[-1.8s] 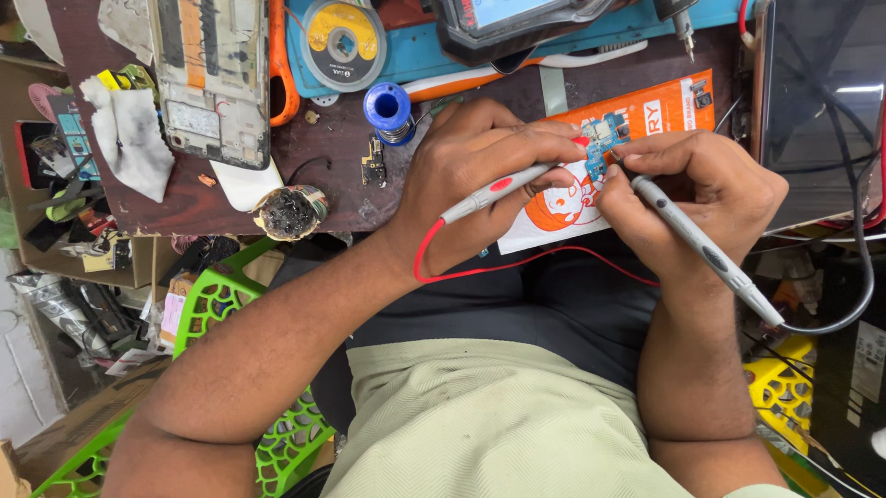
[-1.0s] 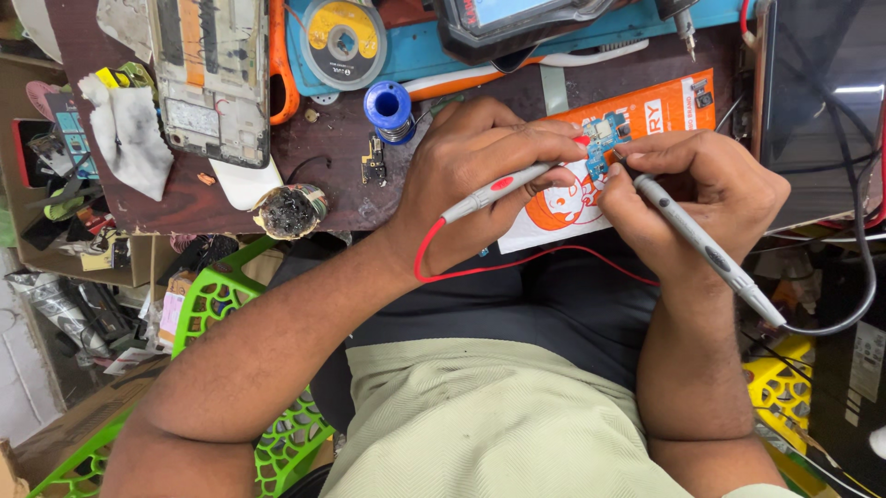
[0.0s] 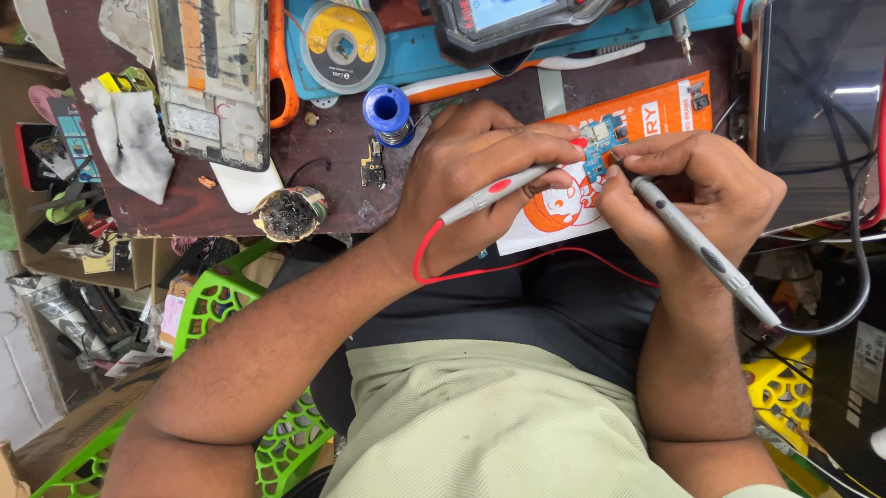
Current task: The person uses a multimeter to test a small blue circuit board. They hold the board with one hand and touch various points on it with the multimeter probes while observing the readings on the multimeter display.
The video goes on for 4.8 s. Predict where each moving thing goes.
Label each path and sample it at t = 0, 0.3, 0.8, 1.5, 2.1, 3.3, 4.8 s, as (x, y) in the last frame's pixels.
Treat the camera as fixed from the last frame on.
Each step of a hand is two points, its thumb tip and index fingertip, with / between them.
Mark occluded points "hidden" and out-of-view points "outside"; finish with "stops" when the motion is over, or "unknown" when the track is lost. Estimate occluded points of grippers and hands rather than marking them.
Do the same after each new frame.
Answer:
grey multimeter probe with black lead: (694, 239) (695, 240) (695, 240) (697, 241) (696, 240) (766, 235) (762, 205)
right hand: (618, 164)/(639, 160) (621, 160)/(642, 164) (621, 159)/(641, 165) (624, 157)/(643, 164) (623, 161)/(643, 165) (702, 139)/(736, 154) (679, 131)/(643, 168)

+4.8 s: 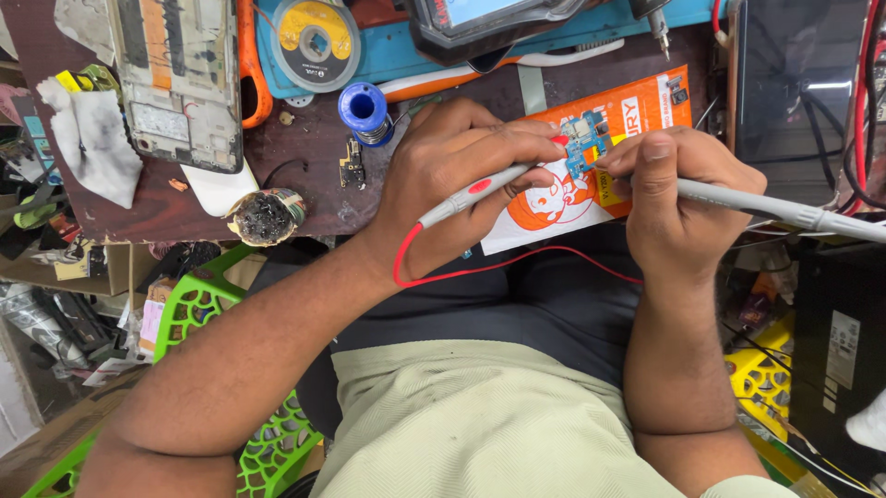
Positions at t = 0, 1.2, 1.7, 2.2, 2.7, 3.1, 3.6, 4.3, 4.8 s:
grey multimeter probe with red lead: (483, 188) (484, 188) (484, 188) (483, 188) (485, 187) (486, 187) (486, 188) (426, 225) (433, 210)
grey multimeter probe with black lead: (741, 201) (733, 204) (731, 204) (725, 208) (719, 212) (711, 220) (759, 208) (737, 210) (717, 203)
left hand: (552, 188)/(556, 151) (553, 186)/(559, 152) (552, 185)/(558, 152) (552, 185)/(558, 152) (553, 187)/(557, 150) (551, 186)/(557, 149) (551, 184)/(557, 151) (491, 195)/(484, 159) (483, 195)/(482, 153)
right hand: (659, 128)/(625, 165) (639, 126)/(618, 158) (630, 130)/(617, 161) (627, 128)/(614, 166) (621, 129)/(614, 167) (615, 130)/(614, 167) (713, 141)/(655, 158) (704, 129)/(677, 130) (660, 124)/(663, 116)

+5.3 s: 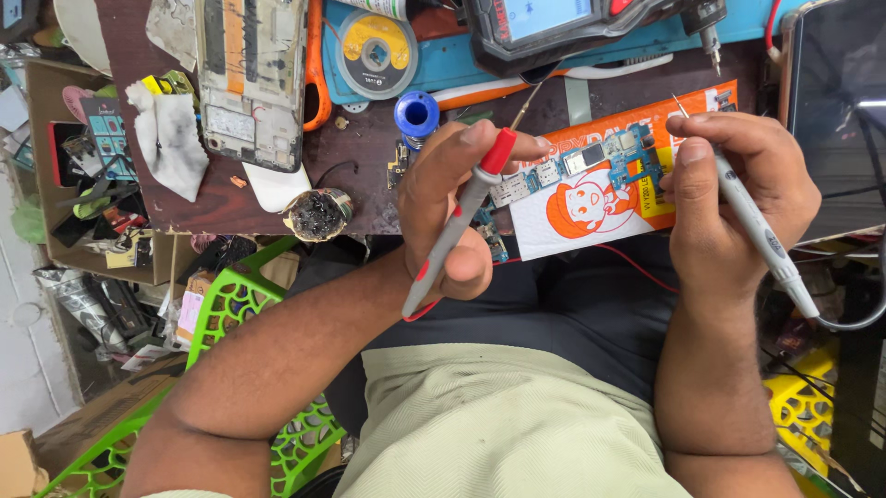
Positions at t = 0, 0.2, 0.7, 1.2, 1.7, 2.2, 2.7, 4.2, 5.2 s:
grey multimeter probe with red lead: (464, 210) (467, 211) (469, 211) (454, 238) (470, 213) (479, 213) (470, 206) (552, 226) (565, 187)
grey multimeter probe with black lead: (750, 214) (748, 215) (763, 227) (690, 205) (684, 208) (681, 206) (678, 204) stops
left hand: (464, 276)/(483, 119) (481, 265)/(492, 118) (519, 202)/(506, 136) (507, 193)/(520, 179) (519, 176)/(529, 162) (533, 172)/(533, 157) (533, 165)/(527, 148) (536, 177)/(540, 152) (541, 176)/(537, 163)
right hand: (694, 137)/(693, 136) (692, 136)/(693, 135) (721, 143)/(717, 131) (618, 163)/(650, 135) (619, 166)/(646, 137) (619, 164)/(642, 136) (619, 162)/(642, 133) (612, 159)/(640, 134) (605, 163)/(640, 125)

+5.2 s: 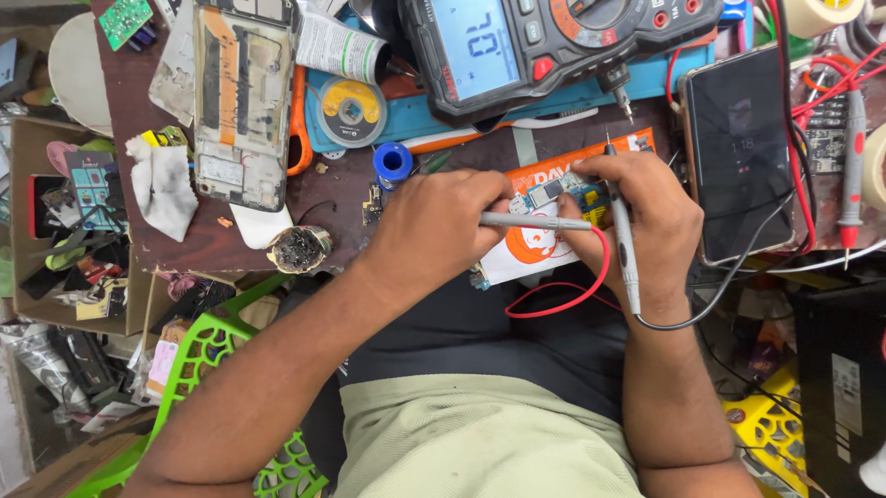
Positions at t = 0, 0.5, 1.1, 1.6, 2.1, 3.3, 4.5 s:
grey multimeter probe with red lead: (526, 221) (534, 222) (392, 295) (436, 261) (428, 263) (443, 250) (448, 255)
grey multimeter probe with black lead: (622, 228) (630, 228) (646, 223) (672, 240) (632, 238) (622, 286) (617, 283)
small blue circuit board: (548, 192) (552, 192) (555, 191) (581, 169) (569, 180) (587, 175) (587, 175)
orange and white cartoon-printed packet: (555, 209) (555, 209) (555, 209) (576, 209) (586, 207) (593, 195) (593, 195)
left hand: (504, 212)/(500, 200) (511, 221)/(508, 195) (420, 270)/(471, 190) (476, 220)/(490, 201) (470, 224)/(483, 208) (495, 228)/(496, 218) (499, 231)/(494, 222)
right hand: (559, 199)/(584, 165) (564, 200)/(591, 173) (592, 192)/(609, 171) (616, 190)/(632, 180) (607, 185)/(604, 188) (550, 252)/(567, 235) (535, 249)/(560, 241)

